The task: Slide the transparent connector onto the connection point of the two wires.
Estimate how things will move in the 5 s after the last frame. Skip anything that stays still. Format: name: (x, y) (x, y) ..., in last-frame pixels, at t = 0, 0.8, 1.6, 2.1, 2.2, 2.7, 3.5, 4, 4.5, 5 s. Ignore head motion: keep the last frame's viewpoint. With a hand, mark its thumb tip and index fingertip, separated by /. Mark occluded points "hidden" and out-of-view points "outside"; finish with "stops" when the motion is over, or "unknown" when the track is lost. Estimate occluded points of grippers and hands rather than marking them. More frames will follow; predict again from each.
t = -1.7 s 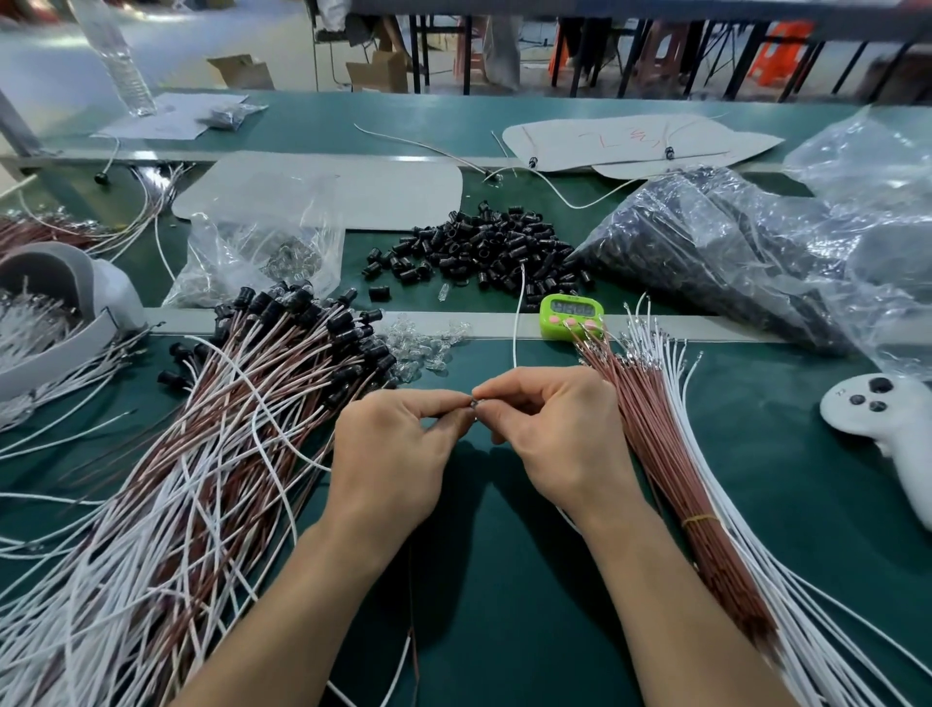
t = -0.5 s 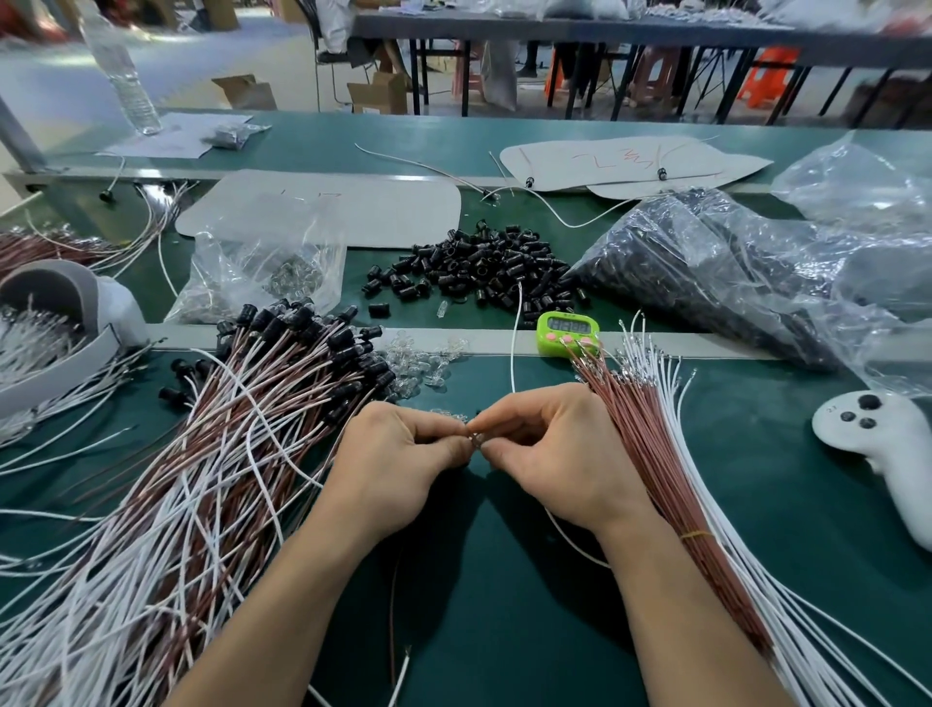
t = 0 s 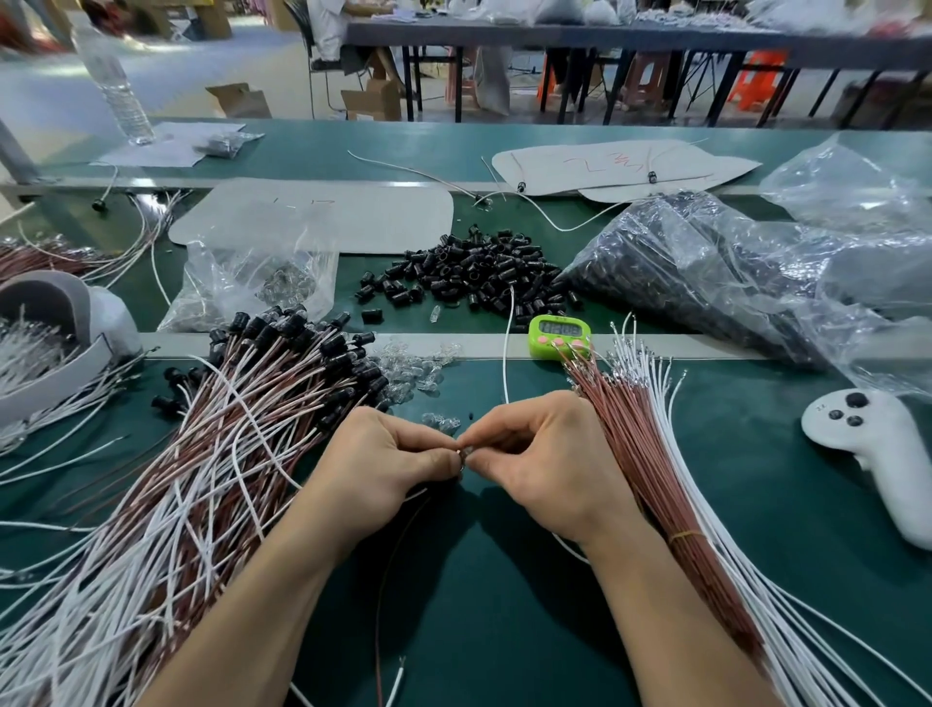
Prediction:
small transparent connector: (462, 453) (460, 454) (460, 428) (457, 429) (457, 430) (450, 426) (451, 425) (457, 413) (458, 410) (459, 419)
brown and white wire pair with black sleeve: (431, 491) (435, 487) (441, 467) (439, 467) (438, 468) (433, 464) (435, 465) (440, 453) stops
left hand: (458, 464)/(474, 452) (457, 466)/(470, 460) (461, 446)/(460, 427) (462, 445)/(459, 428) (461, 446)/(458, 428) (458, 440)/(453, 422) (456, 443)/(453, 426) (446, 427)/(448, 420) (449, 427)/(447, 418) (454, 429)/(454, 418)
right hand: (466, 456)/(456, 443) (460, 461)/(452, 441) (457, 432)/(446, 415) (454, 436)/(447, 414) (453, 437)/(445, 418) (448, 432)/(440, 415) (444, 432)/(438, 414) (459, 419)/(454, 404) (458, 416)/(453, 401) (456, 423)/(448, 405)

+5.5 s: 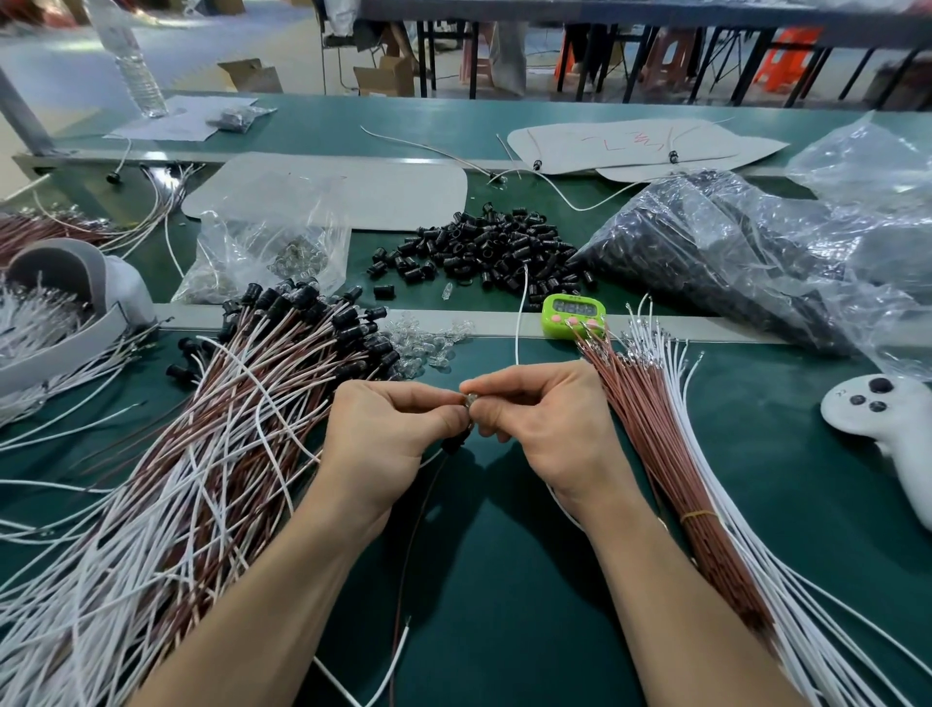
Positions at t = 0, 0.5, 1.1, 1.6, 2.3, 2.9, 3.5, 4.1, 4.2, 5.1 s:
brown and white wire pair with black sleeve: (454, 440) (455, 438) (450, 425) (449, 421) (463, 429) (464, 439) (462, 434) (464, 431) (468, 431) (470, 437)
left hand: (470, 419)/(471, 402) (470, 416)/(473, 402) (460, 398)/(460, 387) (459, 392)/(457, 382) (465, 404)/(468, 400) (462, 414)/(470, 410) (464, 404)/(471, 390) (466, 406)/(466, 398) (468, 407)/(471, 401) (480, 407)/(483, 405)
right hand: (464, 406)/(456, 384) (464, 402)/(459, 382) (465, 406)/(465, 396) (468, 395)/(473, 392) (468, 407)/(468, 406) (470, 418)/(470, 413) (472, 412)/(461, 401) (489, 402)/(485, 400) stops

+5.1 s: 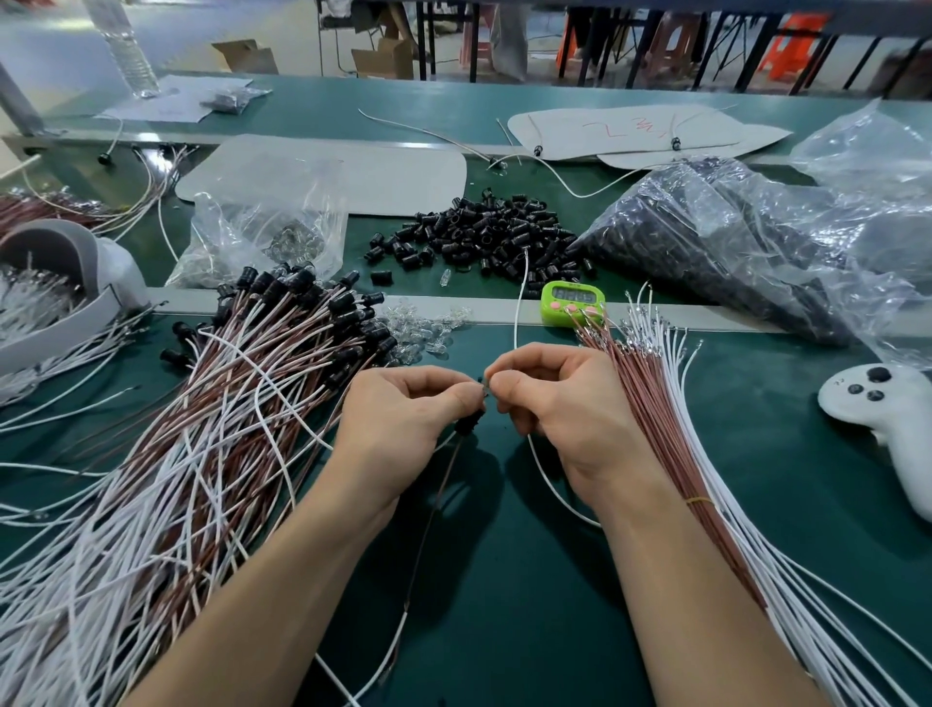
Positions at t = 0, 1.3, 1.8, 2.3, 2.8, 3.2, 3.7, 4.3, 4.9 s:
small transparent connector: (485, 386) (483, 389) (478, 382) (473, 375) (468, 368) (476, 370) (481, 378) (481, 389) (480, 413)
brown and white wire pair with black sleeve: (467, 423) (460, 423) (459, 432) (456, 426) (450, 420) (457, 418) (460, 421) (459, 432) (452, 451)
left hand: (478, 393)/(481, 390) (474, 392)/(483, 393) (474, 404)/(486, 395) (486, 396)/(484, 398) (463, 384)/(472, 389) (471, 383)/(478, 376) (475, 388)/(479, 388) (476, 403)/(483, 402) (478, 430)/(481, 432)
right hand: (490, 385)/(487, 383) (484, 375)/(489, 378) (478, 379)/(487, 389) (466, 373)/(471, 370) (467, 392)/(467, 391) (470, 392)/(479, 393) (474, 398)/(480, 400) (477, 410)/(485, 414) (470, 436)/(465, 408)

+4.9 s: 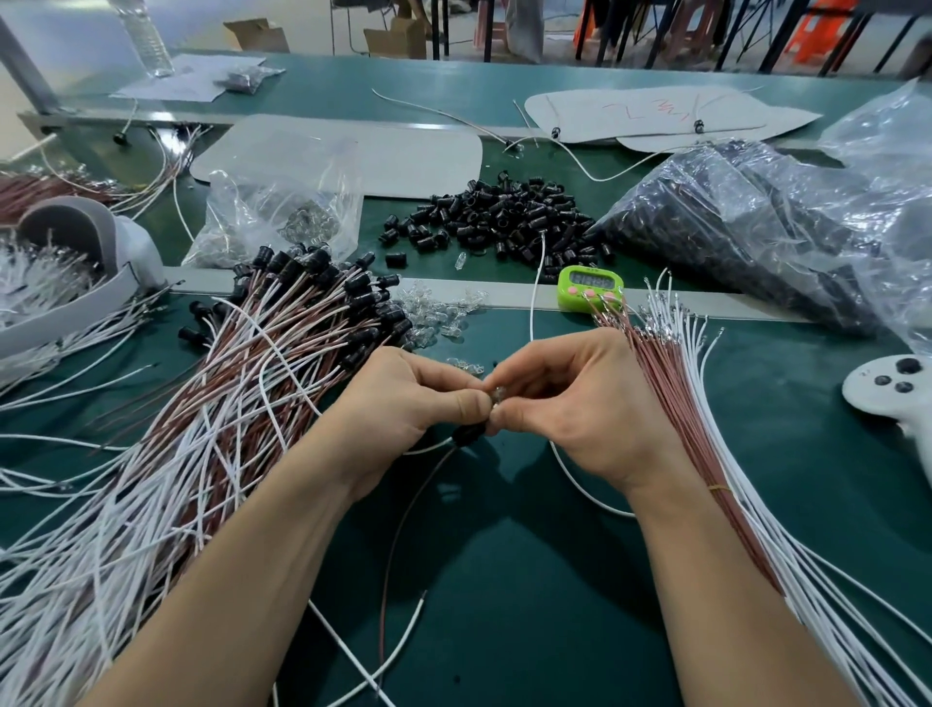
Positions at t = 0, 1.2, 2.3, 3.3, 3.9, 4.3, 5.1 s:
small transparent connector: (497, 395) (531, 361) hidden hidden hidden hidden hidden
brown and white wire pair with black sleeve: (467, 433) (498, 379) (499, 375) (504, 390) (499, 387) (501, 385) (501, 379)
left hand: (494, 413)/(498, 415) (490, 392)/(505, 385) (491, 378)/(502, 390) (494, 394)/(494, 402) (497, 395)/(499, 394) (502, 384)/(481, 427) (498, 386)/(485, 420)
right hand: (486, 418)/(482, 390) (513, 383)/(518, 363) (512, 368)/(497, 359) (516, 378)/(494, 381) (509, 364)/(475, 373) (508, 370)/(484, 376) (504, 359)/(484, 374)

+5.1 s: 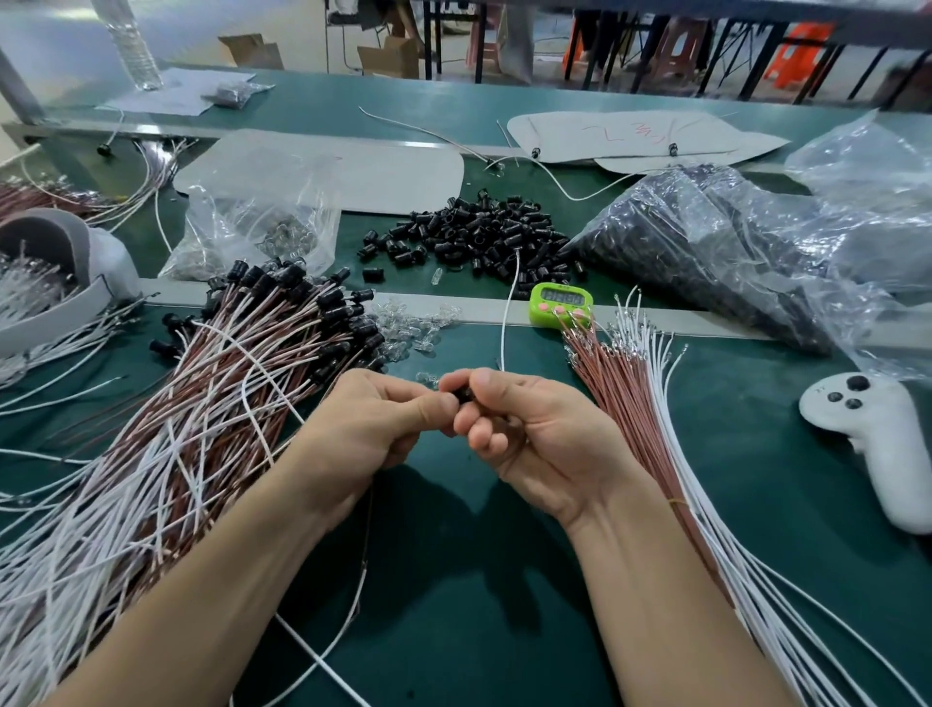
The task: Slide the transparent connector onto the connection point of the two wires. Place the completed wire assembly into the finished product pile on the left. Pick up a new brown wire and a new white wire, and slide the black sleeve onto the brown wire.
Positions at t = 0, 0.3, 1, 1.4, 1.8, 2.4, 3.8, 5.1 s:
brown and white wire pair with black sleeve: (463, 395) (460, 380) (461, 384) (504, 340) (532, 323) (310, 306) hidden hidden
single white wire: (502, 346) (502, 346) (502, 346) (502, 346) (502, 346) (502, 346) (497, 241) (556, 285)
single brown wire: hidden hidden hidden hidden hidden hidden (568, 454) (527, 413)
left hand: (461, 402)/(448, 435) (461, 388)/(464, 377) (463, 391)/(471, 389) (453, 369)/(454, 360) (378, 305)/(383, 268) (111, 404)/(105, 424) (478, 294)/(511, 308) (521, 356)/(520, 351)
right hand: (466, 375)/(444, 391) (456, 398)/(447, 378) (457, 405)/(453, 375) (496, 355)/(500, 334) (547, 328)/(543, 317) (322, 315)/(317, 303) (501, 284)/(485, 323) (527, 348)/(517, 343)

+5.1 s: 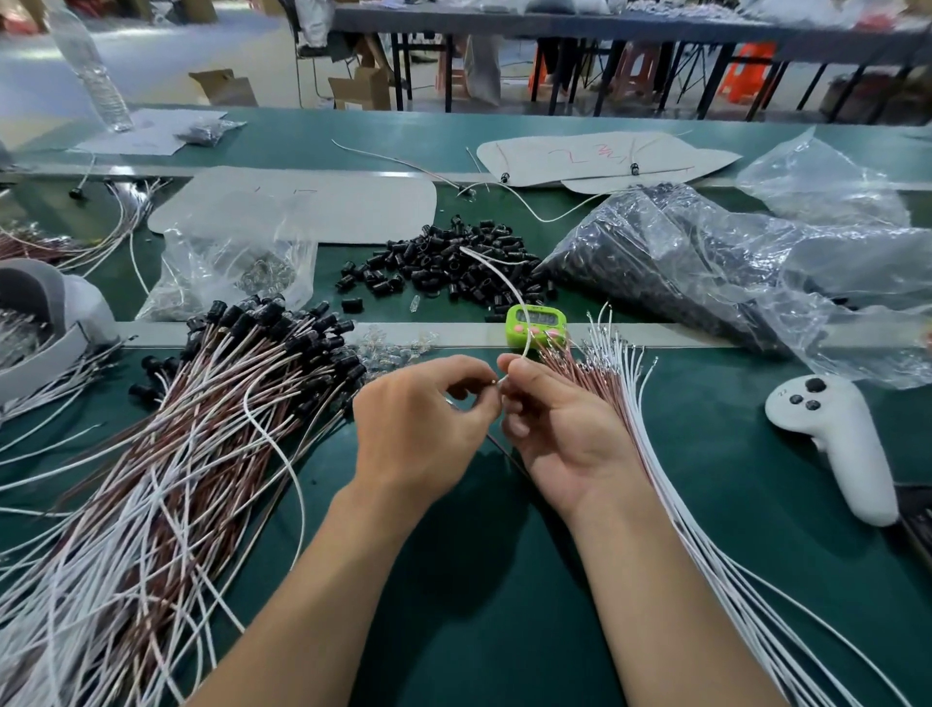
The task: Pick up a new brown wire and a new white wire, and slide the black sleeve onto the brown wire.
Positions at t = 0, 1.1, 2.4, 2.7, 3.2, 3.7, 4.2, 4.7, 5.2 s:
single white wire: (524, 313) (523, 323) (619, 306) (619, 316) (594, 319) (575, 326) (555, 327) (563, 329) (569, 336)
black plastic sleeve: hidden hidden hidden hidden (442, 368) (444, 389) (445, 391) (459, 392) (451, 390)
left hand: (497, 380)/(496, 376) (485, 393)/(492, 387) (499, 320)/(496, 295) (476, 303)/(483, 300) (440, 387)/(437, 371) (446, 406)/(450, 383) (452, 408)/(456, 379) (462, 411)/(461, 385) (456, 406)/(454, 380)
right hand: (503, 373)/(493, 368) (508, 375)/(497, 373) (514, 360)/(513, 363) (516, 360)/(514, 363) (488, 372)/(483, 381) (480, 370)/(474, 380) (472, 374)/(469, 385) (473, 369)/(470, 377) (471, 379)/(468, 405)

